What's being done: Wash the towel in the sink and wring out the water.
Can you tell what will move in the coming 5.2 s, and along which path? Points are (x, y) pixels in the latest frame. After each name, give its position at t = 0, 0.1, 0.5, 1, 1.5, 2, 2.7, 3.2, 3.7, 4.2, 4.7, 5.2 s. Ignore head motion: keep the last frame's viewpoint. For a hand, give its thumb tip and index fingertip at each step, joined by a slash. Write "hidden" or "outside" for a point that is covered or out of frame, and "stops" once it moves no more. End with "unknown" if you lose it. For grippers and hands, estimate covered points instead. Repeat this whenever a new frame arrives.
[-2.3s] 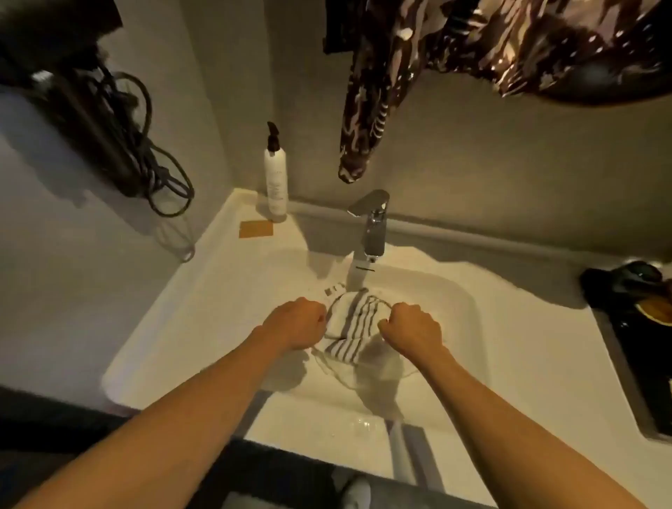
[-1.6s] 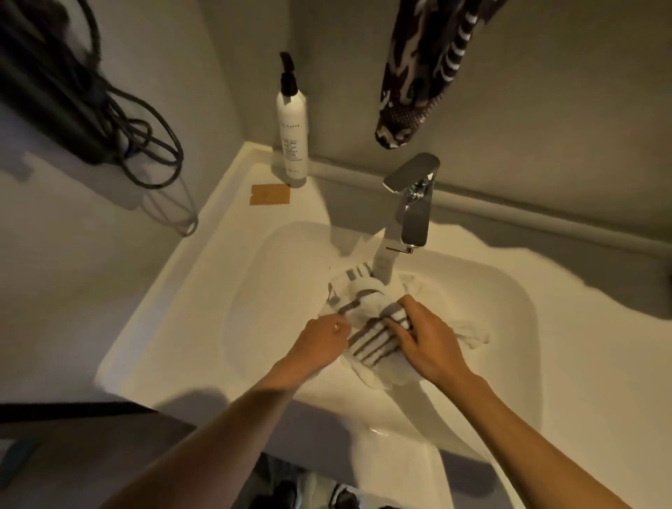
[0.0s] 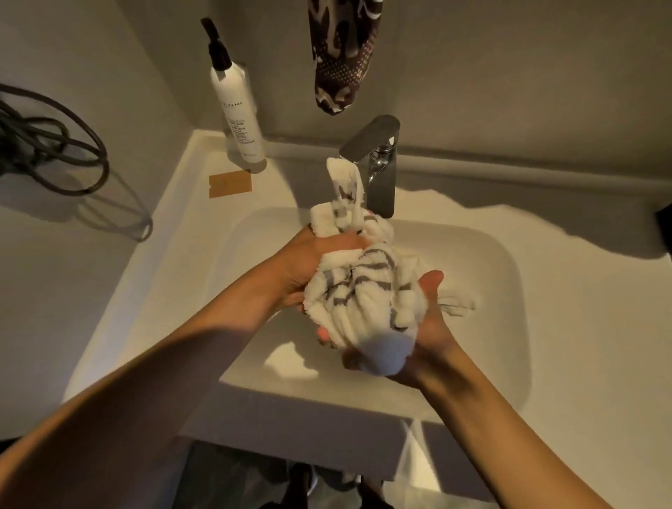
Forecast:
white hand towel with dark stripes: (362, 289) (361, 286) (347, 291) (340, 316) (336, 325) (381, 240) (360, 264) (356, 282) (350, 320) (390, 325) (471, 204) hidden
left hand: (370, 244)/(377, 230) (375, 232)/(378, 225) (369, 255)/(366, 242) (354, 294)/(349, 284) (348, 295)/(343, 289) (381, 183)/(374, 185) (386, 205)/(382, 193) (365, 246)/(360, 237) (367, 279)/(367, 268) (367, 274)/(373, 280) unknown

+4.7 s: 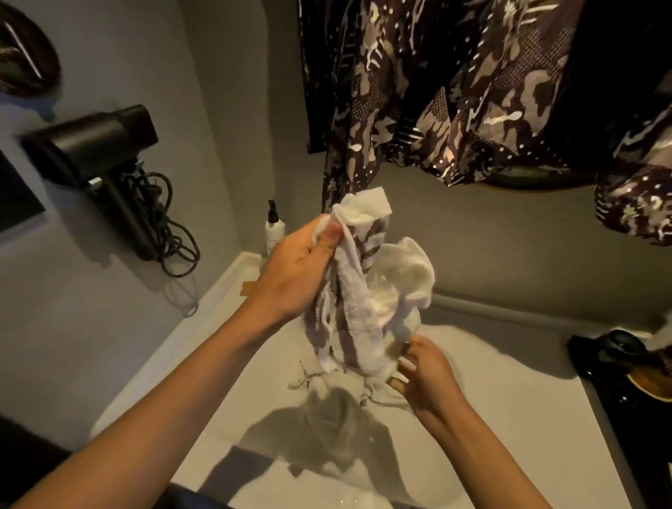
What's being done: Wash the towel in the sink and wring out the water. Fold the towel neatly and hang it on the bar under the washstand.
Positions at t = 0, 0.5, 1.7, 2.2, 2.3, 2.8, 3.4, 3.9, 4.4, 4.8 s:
white hand towel with dark stripes: (368, 289) (353, 212) (398, 191) (399, 230) (400, 238) (401, 282) (389, 334) (374, 288) (377, 321) (464, 277)
left hand: (336, 216)/(357, 234) (411, 39)/(379, 82) (373, 259)/(355, 215) unknown
right hand: (395, 340)/(384, 333) (353, 272)/(368, 232) unknown

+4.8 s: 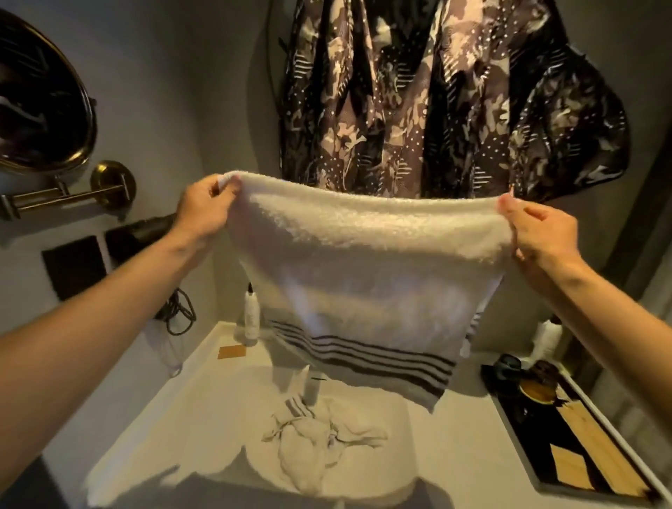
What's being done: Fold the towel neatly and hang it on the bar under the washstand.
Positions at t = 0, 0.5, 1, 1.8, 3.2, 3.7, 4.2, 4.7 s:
white hand towel with dark stripes: (368, 283) (396, 329) (469, 430) outside outside outside outside outside
left hand: (244, 179)/(249, 189) (278, 178)/(284, 198) (372, 298)/(372, 315) outside outside outside outside outside
right hand: (502, 192)/(496, 208) (586, 223)/(567, 244) (572, 343)/(574, 351) outside outside outside outside outside

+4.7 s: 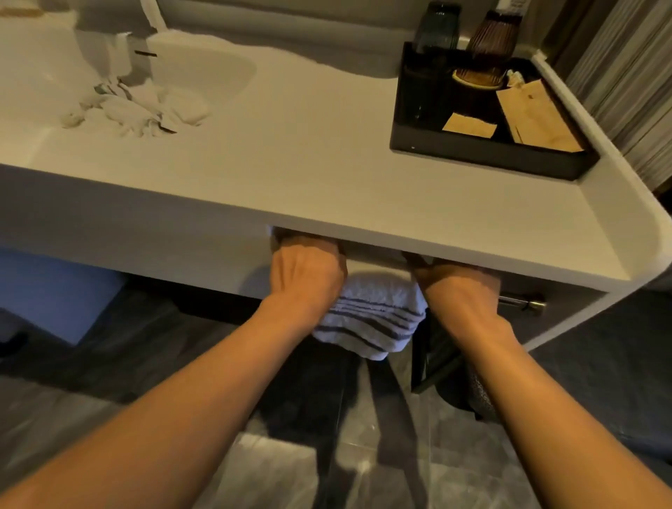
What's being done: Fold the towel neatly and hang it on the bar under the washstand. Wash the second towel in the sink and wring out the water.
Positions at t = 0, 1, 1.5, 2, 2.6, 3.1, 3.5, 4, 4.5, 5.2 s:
white hand towel with dark stripes: (373, 304) (354, 298) (282, 205) hidden hidden hidden hidden hidden hidden hidden
small white towel: (128, 108) (128, 108) (128, 108) (128, 108) (118, 114) outside outside outside outside outside
left hand: (330, 252)/(323, 251) (300, 378)/(312, 298) outside outside (33, 108)/(56, 121) outside outside outside outside outside
right hand: (429, 264)/(428, 288) (397, 318)/(410, 286) outside outside/(86, 16) (105, 88)/(114, 93) outside outside outside outside outside

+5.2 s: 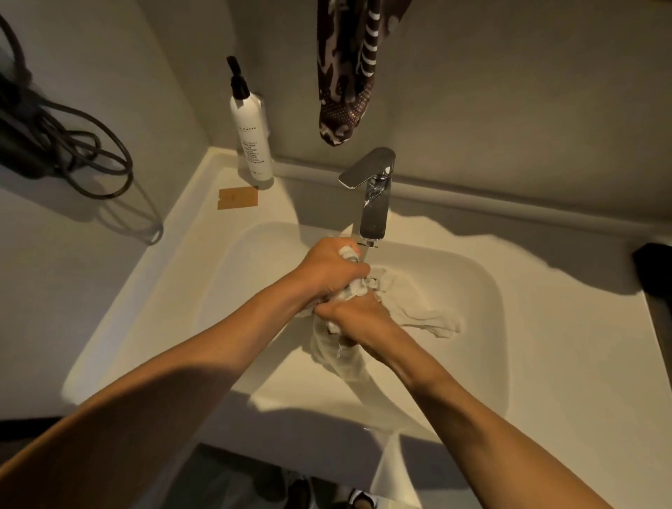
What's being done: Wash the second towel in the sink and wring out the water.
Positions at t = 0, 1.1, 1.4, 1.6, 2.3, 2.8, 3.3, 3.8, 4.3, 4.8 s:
small white towel: (352, 289) (351, 302) (380, 290) (391, 279) (396, 259) (390, 307) (404, 300) (444, 304) (469, 310) (495, 317)
left hand: (364, 272)/(358, 267) (360, 276)/(352, 281) (363, 264)/(374, 265) (349, 242)/(367, 249) (356, 44)/(385, 97) (366, 242)/(378, 257) (311, 255)/(295, 287) (360, 303)/(352, 267) unknown
right hand: (321, 311)/(323, 302) (328, 326)/(331, 306) (394, 276)/(373, 273) (443, 255)/(414, 260) (413, 187)/(390, 219) (425, 236)/(409, 263) (493, 230)/(467, 243) (564, 258)/(505, 229) unknown

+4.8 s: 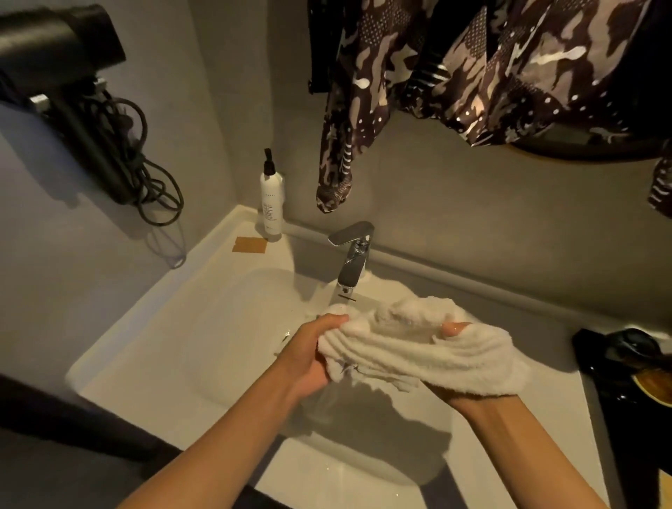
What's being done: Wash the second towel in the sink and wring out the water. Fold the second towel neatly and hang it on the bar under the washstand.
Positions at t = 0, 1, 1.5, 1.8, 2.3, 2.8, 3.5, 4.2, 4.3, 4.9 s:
small white towel: (420, 346) (403, 339) (387, 278) (407, 240) (394, 251) (369, 334) outside outside outside outside
left hand: (356, 327)/(363, 327) (314, 320)/(313, 315) (277, 236)/(272, 243) (267, 121)/(267, 144) (411, 101)/(407, 110) (405, 186)/(389, 180) outside outside outside outside
right hand: (486, 304)/(425, 327) (509, 304)/(486, 303) (537, 253)/(513, 266) (595, 185)/(566, 229) (516, 292)/(527, 318) (372, 272)/(368, 274) outside outside outside outside

